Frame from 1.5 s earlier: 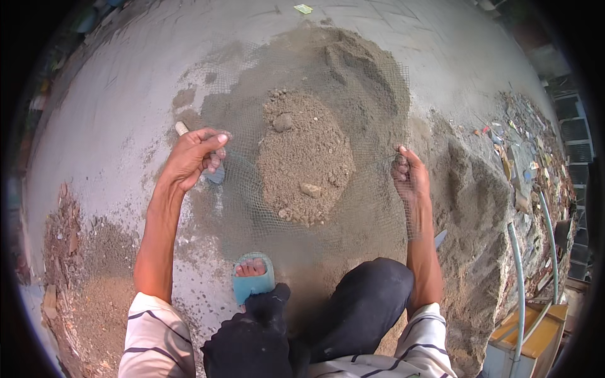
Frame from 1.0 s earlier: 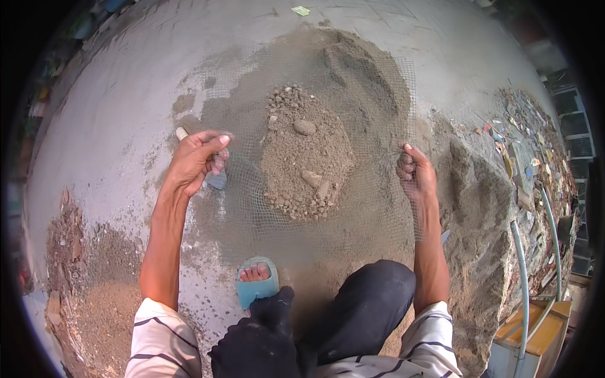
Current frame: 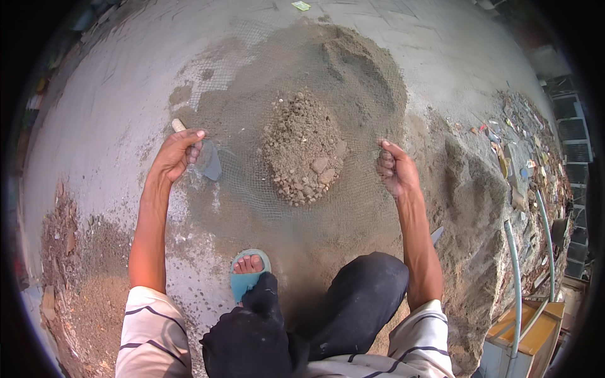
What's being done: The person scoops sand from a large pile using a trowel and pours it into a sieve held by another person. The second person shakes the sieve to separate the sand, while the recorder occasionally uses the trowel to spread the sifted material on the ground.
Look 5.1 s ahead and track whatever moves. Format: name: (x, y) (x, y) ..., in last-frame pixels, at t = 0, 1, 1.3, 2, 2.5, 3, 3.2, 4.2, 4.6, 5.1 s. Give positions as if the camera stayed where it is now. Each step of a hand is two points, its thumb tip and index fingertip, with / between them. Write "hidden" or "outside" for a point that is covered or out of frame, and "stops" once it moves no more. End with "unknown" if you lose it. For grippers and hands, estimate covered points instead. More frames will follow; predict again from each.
wire mesh sieve: (295, 151) (295, 166) (309, 168) (301, 157) (292, 152) (138, 174) (99, 268) (112, 352) (104, 334) (114, 206)
left hand: (203, 132)/(204, 136) (204, 157)/(205, 161) (224, 153)/(225, 156) (226, 137)/(229, 140) (226, 140)/(231, 143) (92, 183)/(97, 176) (77, 291)/(76, 283) (96, 349)/(91, 344) (82, 337)/(76, 333) (73, 263)/(73, 255)
right hand: (385, 143)/(379, 141) (381, 160)/(377, 159) (396, 162)/(389, 159) (395, 158)/(390, 157) (393, 144)/(387, 143) (202, 144)/(198, 137) (132, 261)/(120, 262) (136, 327)/(121, 334) (130, 306)/(118, 310) (169, 198)/(159, 191)

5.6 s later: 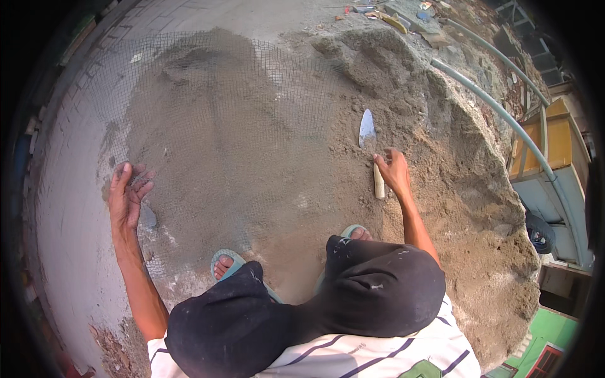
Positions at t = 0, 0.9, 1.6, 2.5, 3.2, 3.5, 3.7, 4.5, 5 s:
wire mesh sieve: (227, 146) (228, 154) (265, 159) (271, 148) (274, 156) (272, 154) (277, 155) (272, 153) (265, 163)
pointed trowel with pale handle: (372, 151) (382, 172) (357, 184) (358, 157) (409, 186) (373, 168) (355, 145) (380, 152) (371, 194)
left hand: (127, 165)/(131, 165) (130, 156)/(132, 155) (180, 155)/(181, 154) (199, 144)/(198, 143) (208, 150)/(207, 147) (211, 149)/(208, 147) (214, 148)/(212, 146) (214, 151)/(212, 148) (204, 154)/(203, 151)
right hand: (376, 157)/(388, 148) (387, 192)/(379, 192) (353, 203)/(356, 198) (360, 172)/(367, 165) (407, 186)/(406, 193) (375, 182)/(380, 180) (359, 172)/(365, 168) (379, 160)/(382, 156) (376, 201)/(372, 206)

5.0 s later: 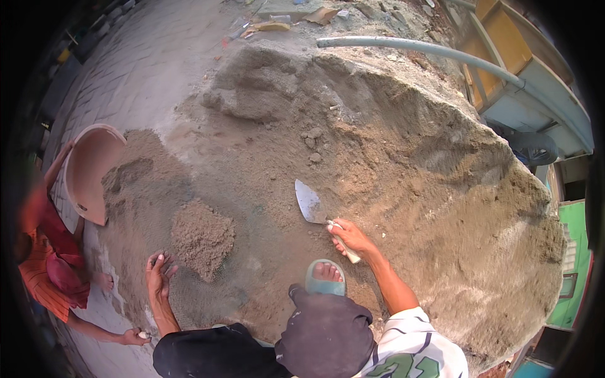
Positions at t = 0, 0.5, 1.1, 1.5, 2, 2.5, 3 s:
pointed trowel with pale handle: (323, 220) (357, 177) (352, 244) (390, 226) (312, 204) (338, 192) (375, 190)
right hand: (330, 227)/(330, 232) (354, 185)/(358, 186) (357, 251)/(355, 253) (386, 229)/(386, 233) (310, 218)/(310, 218) (338, 197)/(332, 199) (373, 194)/(374, 198)

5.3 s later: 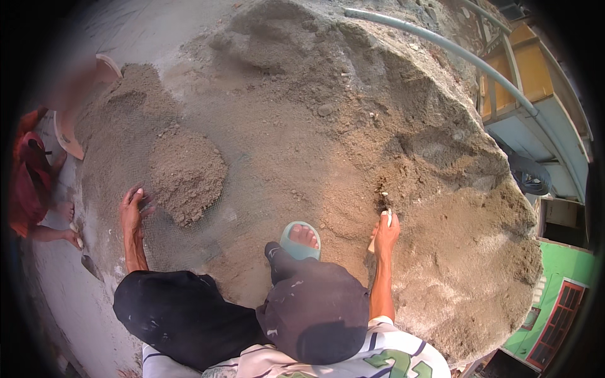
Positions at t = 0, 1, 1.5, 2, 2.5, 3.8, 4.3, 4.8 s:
wire mesh sieve: (200, 176) (194, 174) (194, 176) (197, 182) (190, 172) (108, 184) (109, 181) (110, 179)
pointed trowel with pale handle: (387, 212) (402, 237) (236, 192) (207, 142) stops
left hand: (141, 189)/(143, 183) (146, 188)/(144, 181) (143, 188)/(146, 182) (145, 187)/(148, 187) (142, 187)/(146, 184) (73, 210)/(77, 203) (71, 214)/(73, 209) (74, 216)/(76, 212)
right hand: (386, 213)/(383, 219) (405, 229)/(400, 233) (282, 207)/(288, 192) (292, 144)/(298, 143) (257, 143)/(250, 140) (138, 109)/(135, 109) (152, 103)/(149, 103) (153, 99)/(150, 97)

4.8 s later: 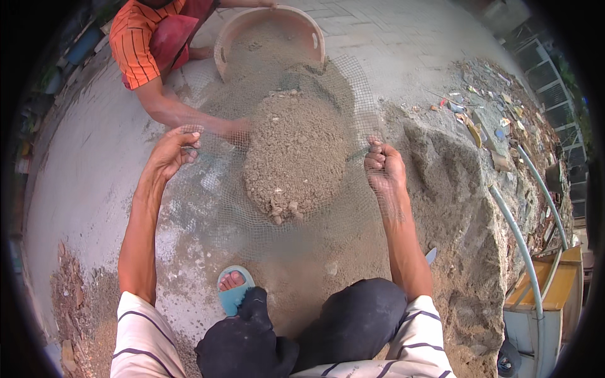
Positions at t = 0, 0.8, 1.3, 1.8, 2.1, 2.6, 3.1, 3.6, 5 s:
wire mesh sieve: (291, 156) (294, 156) (295, 154) (284, 150) (267, 151) (270, 153) (257, 157) (255, 172) (254, 185)
left hand: (208, 130)/(212, 128) (215, 138)/(217, 136) (208, 139)/(210, 137) (187, 135)/(190, 132) (189, 135)/(192, 134) (204, 136)/(207, 133) (187, 144)/(191, 141) (187, 164)/(189, 163) (171, 189)/(173, 183)
right hand: (383, 147)/(379, 141) (390, 149)/(385, 144) (380, 144)/(374, 140) (371, 132)/(365, 130) (372, 138)/(366, 135) (383, 135)/(378, 132) (365, 134)/(360, 132) (355, 142)/(350, 139) (348, 144)/(343, 139)

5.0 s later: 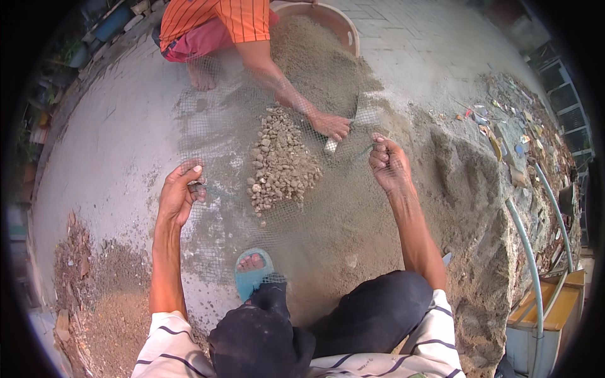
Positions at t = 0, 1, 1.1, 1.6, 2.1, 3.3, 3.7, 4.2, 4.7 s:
wire mesh sieve: (284, 168) (282, 157) (256, 154) (144, 188) (119, 344) (123, 235) (119, 229) (124, 223) (125, 217)
pointed trowel with pale handle: (446, 260) (446, 260) (446, 260) (446, 260) (446, 260) (446, 260) (423, 280) (424, 281) (418, 262)
left hand: (198, 165)/(200, 160) (189, 147)/(194, 144) (170, 152)/(176, 148) (100, 204)/(104, 197) (95, 360)/(96, 354) (55, 264)/(54, 256) (57, 244)/(55, 238) (81, 236)/(76, 232) (84, 229)/(80, 224)
right hand: (376, 138)/(371, 133) (375, 120)/(369, 119) (362, 117)/(356, 117) (199, 154)/(193, 153) (123, 309)/(116, 315) (297, 197)/(281, 172) (422, 279)/(430, 278) (426, 289)/(434, 293) (412, 274)/(414, 279)

